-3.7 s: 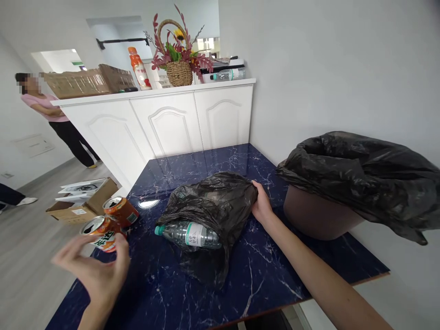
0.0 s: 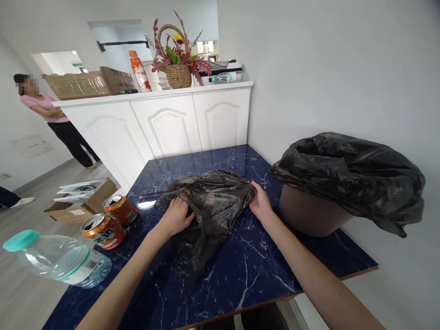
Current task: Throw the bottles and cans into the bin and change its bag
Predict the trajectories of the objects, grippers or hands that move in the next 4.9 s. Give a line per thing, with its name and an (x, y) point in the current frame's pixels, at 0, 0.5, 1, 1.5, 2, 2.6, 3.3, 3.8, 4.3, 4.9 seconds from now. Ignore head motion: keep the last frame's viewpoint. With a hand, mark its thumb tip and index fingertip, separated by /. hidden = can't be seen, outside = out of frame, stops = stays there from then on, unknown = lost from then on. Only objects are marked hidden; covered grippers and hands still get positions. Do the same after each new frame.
clear plastic bottle with teal cap: hidden (208, 208) (173, 233) (127, 212) (129, 209) (127, 205) stops
loose black garbage bag: (208, 217) (205, 224) (214, 219) (211, 222) (210, 223) (210, 219) (225, 236) (231, 253) (232, 254) (221, 250)
left hand: (193, 211)/(196, 193) (191, 218)/(188, 212) (153, 223)/(156, 218) (111, 192)/(116, 190) (118, 189)/(106, 187) (162, 213)/(155, 204) (199, 300)/(198, 291) (215, 258)/(217, 225) (210, 249)/(218, 225) (203, 261)/(212, 233)
right hand: (250, 182)/(252, 184) (234, 189)/(240, 183) (249, 183)/(252, 181) (247, 184)/(250, 182) (248, 184)/(250, 183) (216, 243)/(216, 233) (291, 280)/(286, 284) (240, 237)/(239, 216) (222, 214)/(219, 200) (234, 219)/(232, 204)

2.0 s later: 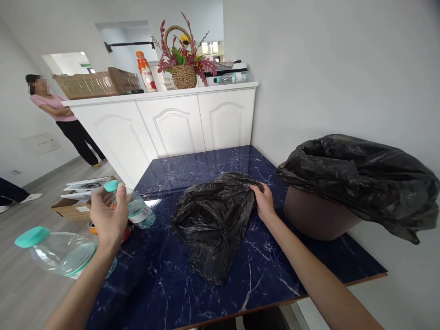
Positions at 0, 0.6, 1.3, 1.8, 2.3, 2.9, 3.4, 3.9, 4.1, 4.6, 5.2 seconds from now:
loose black garbage bag: (213, 223) (214, 219) (229, 236) (235, 254) (236, 254) (225, 250) (225, 247) (222, 254) (214, 258) (220, 249) (225, 245)
left hand: (125, 187)/(113, 184) (167, 212)/(160, 202) (203, 299)/(203, 290) (218, 257)/(220, 225) (214, 249)/(222, 225) (207, 261)/(215, 232) unknown
right hand: (252, 184)/(254, 183) (220, 243)/(220, 233) (296, 282)/(291, 287) (244, 238)/(243, 216) (226, 214)/(223, 200) (238, 219)/(235, 204) (269, 278)/(262, 237) (280, 280)/(265, 262) (274, 254)/(268, 257) (265, 241)/(266, 243) (245, 256)/(245, 229)

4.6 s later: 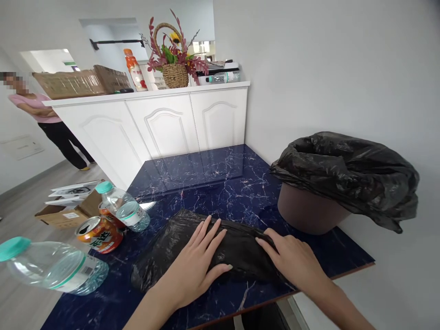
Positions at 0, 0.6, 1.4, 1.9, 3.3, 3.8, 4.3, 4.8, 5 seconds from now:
loose black garbage bag: (217, 250) (221, 246) (219, 247) (217, 248) (235, 282) (245, 239) (247, 235) (247, 240) (246, 239)
left hand: (226, 268)/(229, 231) (202, 249)/(204, 223) (166, 261)/(167, 242) (173, 277)/(181, 247) outside/(177, 276) (224, 235)/(214, 212) (248, 254)/(262, 232) (236, 250)/(249, 230) (228, 252)/(236, 241)
right hand: (261, 239)/(262, 241) (242, 256)/(241, 229) (224, 302)/(212, 272) (227, 273)/(223, 242) (266, 267)/(257, 267) (288, 240)/(274, 234) (237, 248)/(240, 218) (239, 257)/(244, 225) (239, 266)/(238, 234)

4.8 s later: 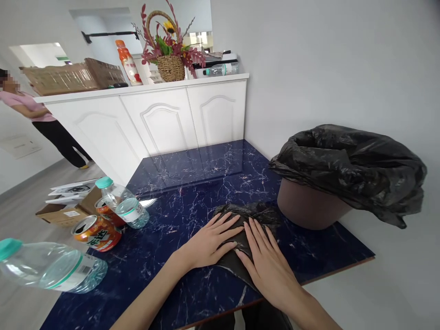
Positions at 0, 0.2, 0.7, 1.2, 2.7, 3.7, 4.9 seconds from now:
loose black garbage bag: (246, 237) (244, 235) (240, 237) (242, 237) (237, 230) (249, 182) (255, 175)
left hand: (235, 247)/(248, 227) (227, 249)/(235, 238) (225, 287)/(230, 242) (221, 249)/(223, 254) (199, 219)/(199, 219) (202, 223)/(201, 221) (199, 218)/(199, 203)
right hand: (238, 253)/(242, 222) (238, 263)/(236, 231) (255, 270)/(249, 271) (256, 251)/(256, 228) (220, 300)/(224, 258) (237, 198)/(246, 189) (224, 206)/(220, 199)

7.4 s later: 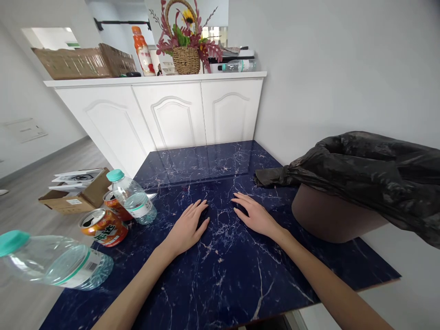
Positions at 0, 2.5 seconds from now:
mauve bin with black liner: (353, 186) (241, 190)
right hand: (235, 209)/(229, 200) (273, 221)/(262, 216)

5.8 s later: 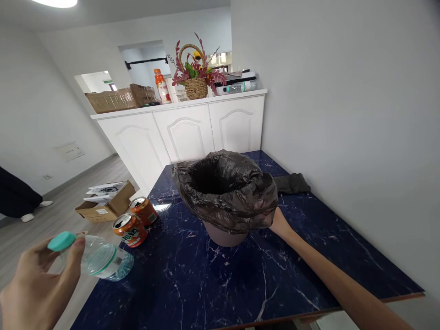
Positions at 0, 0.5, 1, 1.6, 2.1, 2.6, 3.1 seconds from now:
orange soda can: (130, 230) (130, 230) (130, 230) (130, 230) (136, 241) (189, 164) (232, 183)

